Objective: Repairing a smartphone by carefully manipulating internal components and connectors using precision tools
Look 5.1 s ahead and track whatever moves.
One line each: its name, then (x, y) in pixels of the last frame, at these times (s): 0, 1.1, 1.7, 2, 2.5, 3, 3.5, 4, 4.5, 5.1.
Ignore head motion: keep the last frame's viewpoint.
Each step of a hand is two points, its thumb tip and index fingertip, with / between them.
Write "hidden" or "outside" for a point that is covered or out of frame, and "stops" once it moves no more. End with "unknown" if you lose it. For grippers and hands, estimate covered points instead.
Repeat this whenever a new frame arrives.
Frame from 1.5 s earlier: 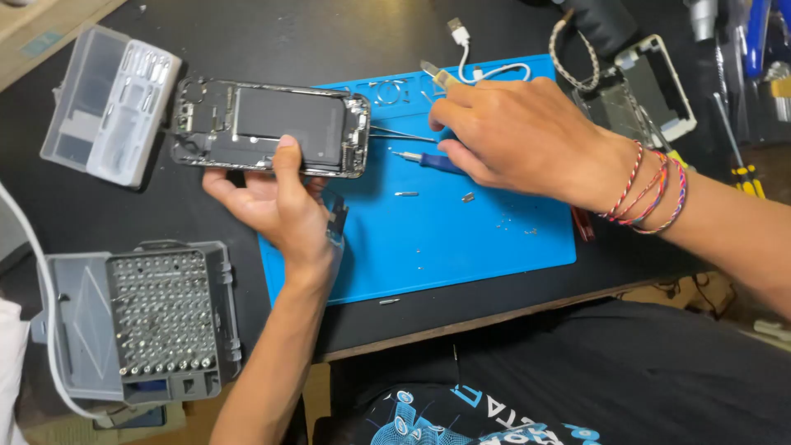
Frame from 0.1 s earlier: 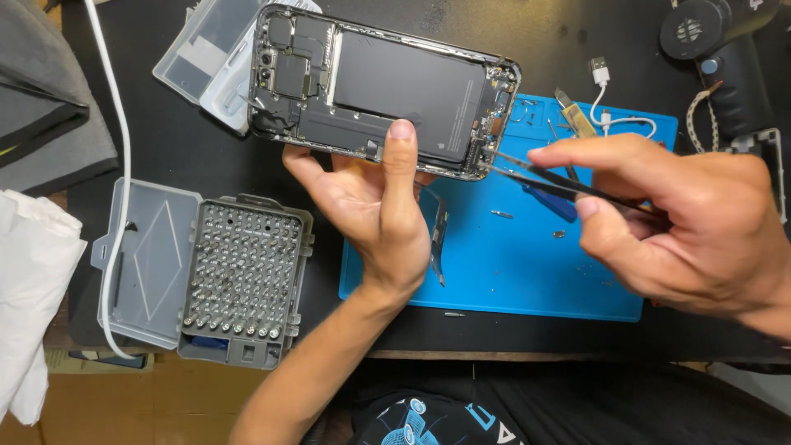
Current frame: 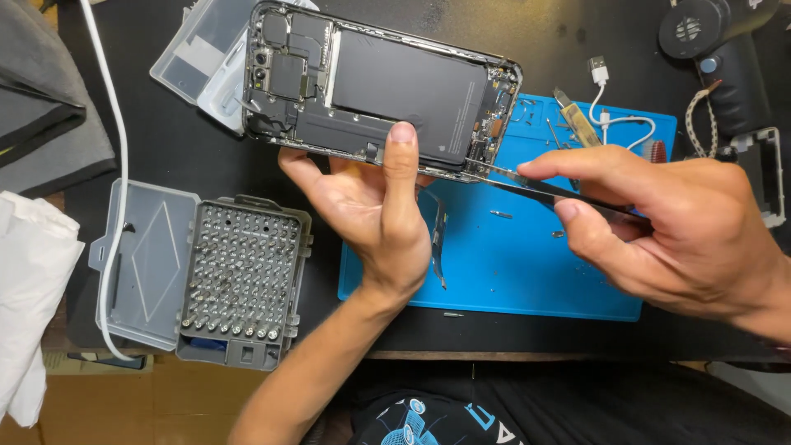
opened smartphone with exposed battery: (381, 91) (392, 94) (390, 100) (394, 99) (392, 99) (389, 101) (390, 102) (393, 100) (385, 95) (411, 99)
thin metal tweezers: (559, 195) (558, 194) (522, 186) (523, 187) (526, 189) (519, 184) (517, 183) (519, 191) (514, 190) (525, 199)
left hand: (401, 131)/(314, 104) (419, 128)/(332, 110) (425, 129)/(334, 117) (432, 130)/(341, 118) (429, 132)/(341, 119) (415, 122)/(342, 117) (412, 123)/(342, 113) (424, 128)/(340, 112) (414, 125)/(330, 108) (435, 127)/(364, 109)
right hand: (566, 206)/(535, 173) (542, 195)/(539, 182) (556, 184)/(553, 197) (557, 183)/(560, 207) (557, 185)/(562, 204) (537, 189)/(536, 186) (537, 187)/(535, 185) (542, 197)/(536, 192) (531, 199)/(529, 189) (549, 202)/(546, 203)

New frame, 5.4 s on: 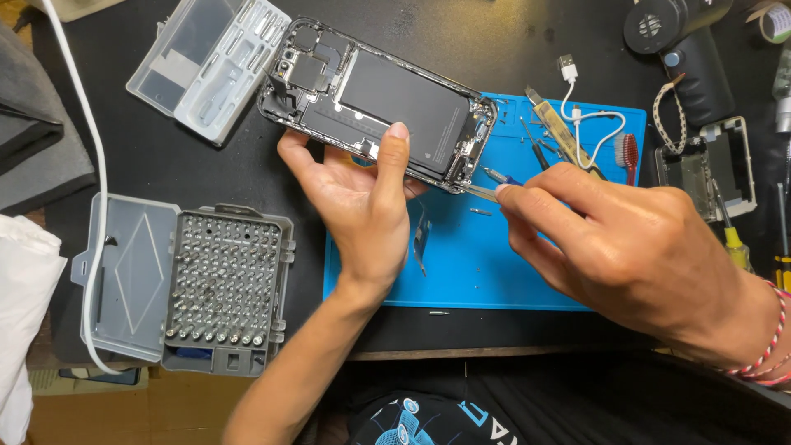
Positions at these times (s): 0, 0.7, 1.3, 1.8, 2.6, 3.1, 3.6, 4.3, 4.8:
opened smartphone with exposed battery: (377, 106) (374, 107) (401, 105) (403, 98) (387, 116) (370, 135) (345, 135) (354, 134) (367, 140)
thin metal tweezers: (494, 195) (492, 194) (502, 171) (503, 165) (509, 158) (535, 155) (481, 139) (511, 145) (517, 146)
left hand: (397, 129)/(332, 117) (398, 131)/(325, 119) (424, 136)/(361, 105) (427, 136)/(395, 106) (445, 144)/(429, 134) (443, 141)/(404, 112) (416, 136)/(402, 123) (423, 134)/(394, 108) (442, 146)/(425, 124)
right hand: (511, 204)/(511, 197) (516, 204)/(505, 197) (519, 179)/(518, 172) (512, 176)/(516, 167) (519, 175)/(523, 166) (521, 159)/(517, 153) (494, 151)/(501, 148) (505, 149)/(501, 147) (516, 150)/(518, 149)

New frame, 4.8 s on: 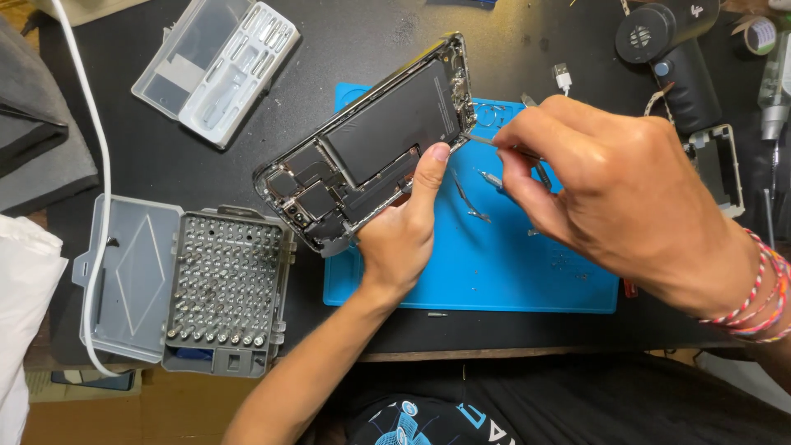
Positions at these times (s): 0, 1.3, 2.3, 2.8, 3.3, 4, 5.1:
opened smartphone with exposed battery: (368, 143) (287, 135) (289, 134) (328, 137) (329, 142) (329, 145) (325, 151)
thin metal tweezers: (513, 150) (416, 124) (417, 145) (475, 165) (468, 174) (496, 180) (481, 186)
left hand: (441, 149)/(425, 128) (354, 125)/(341, 118) (352, 125)/(350, 114) (397, 134)/(382, 115) (384, 128)/(351, 112) (401, 144)/(377, 116) (398, 147)/(383, 133)
right hand: (512, 153)/(514, 152) (430, 135)/(436, 145) (413, 151)/(411, 140) (457, 157)/(466, 160) (458, 153)/(452, 156) (477, 160)/(477, 160) (464, 171)/(468, 169)

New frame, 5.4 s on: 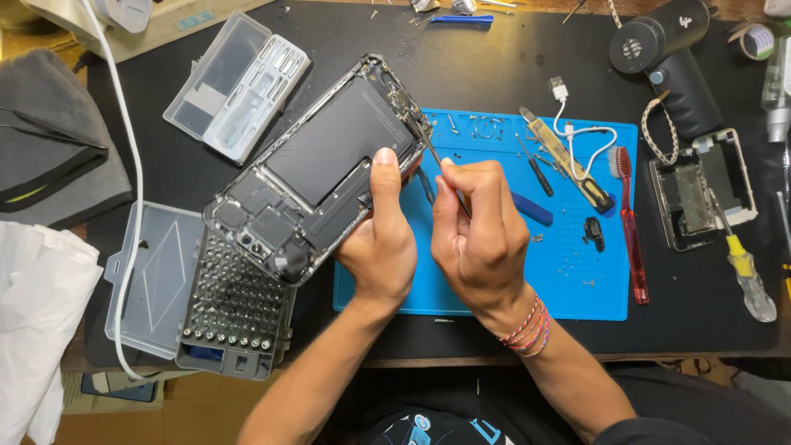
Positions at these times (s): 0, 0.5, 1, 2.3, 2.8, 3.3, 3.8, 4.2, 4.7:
opened smartphone with exposed battery: (319, 168) (323, 165) (357, 172) (321, 165) (346, 156) (340, 138) (354, 140) (357, 153) (371, 158)
thin metal tweezers: (460, 198) (479, 190) (501, 194) (462, 196) (510, 197) (546, 201) (543, 204) (546, 208) (554, 206)
left hand: (394, 162)/(333, 141) (398, 162)/(343, 134) (425, 166)/(405, 148) (395, 163)/(337, 142) (411, 158)/(369, 128) (399, 159)/(361, 129) (412, 170)/(386, 135) (429, 172)/(430, 165) (442, 178)/(444, 159)
right hand: (450, 174)/(443, 170) (463, 175)/(459, 169) (486, 181)/(479, 185) (451, 175)/(441, 172) (489, 185)/(486, 187) (524, 188)/(524, 185) (523, 188)/(521, 185) (528, 190)/(520, 187) (532, 194)/(521, 191)

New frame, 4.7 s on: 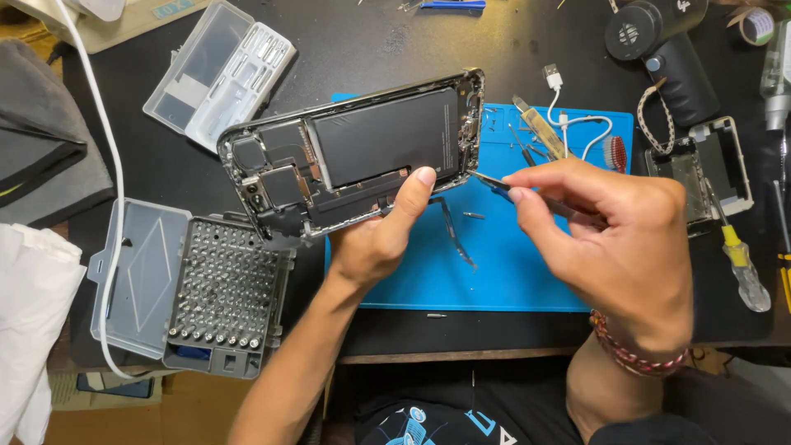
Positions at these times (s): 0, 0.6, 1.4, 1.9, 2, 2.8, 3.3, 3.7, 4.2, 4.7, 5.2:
opened smartphone with exposed battery: (353, 153) (341, 145) (333, 138) (337, 131) (339, 131) (366, 150) (366, 140) (364, 134) (359, 131) (355, 136) (354, 141)
thin metal tweezers: (544, 201) (549, 195) (542, 193) (542, 195) (543, 194) (551, 204) (548, 203) (537, 187) (527, 180) (525, 180) (533, 187)
left hand: (428, 174)/(430, 153) (412, 171)/(411, 173) (423, 166)/(420, 164) (410, 162)/(403, 160) (409, 163)/(394, 123) (442, 176)/(439, 152) (445, 173)/(443, 163) (437, 161)/(429, 154) (428, 157)/(421, 150) (435, 158)/(433, 153) (437, 161)/(438, 155)
right hand: (520, 189)/(509, 186) (515, 191)/(509, 185) (504, 180)/(501, 176) (507, 180)/(501, 178) (507, 180)/(501, 178) (491, 182)/(490, 189) (489, 177)/(489, 181) (478, 168)/(475, 177) stops

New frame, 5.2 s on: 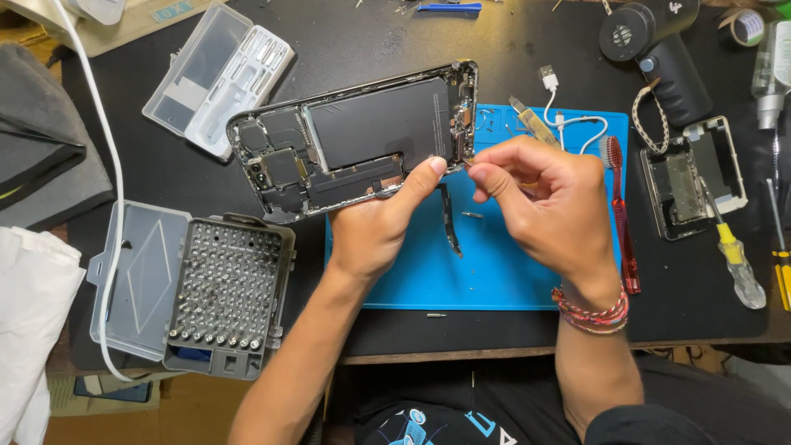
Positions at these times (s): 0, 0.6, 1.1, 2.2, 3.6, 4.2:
opened smartphone with exposed battery: (355, 141) (368, 131) (367, 142) (378, 141) (373, 147) (374, 186)
thin metal tweezers: (531, 185) (554, 199) (559, 205) (569, 207) (561, 206) (567, 203)
left hand: (438, 160)/(438, 154) (434, 165)/(431, 139) (444, 178)/(425, 200) (436, 186)/(410, 196) (450, 187)/(454, 176) (471, 210)/(476, 158)
right hand: (473, 168)/(472, 172) (490, 164)/(500, 163) (494, 180)/(498, 177) (506, 188)/(506, 191) (497, 167)/(517, 165) (515, 165)/(528, 179)

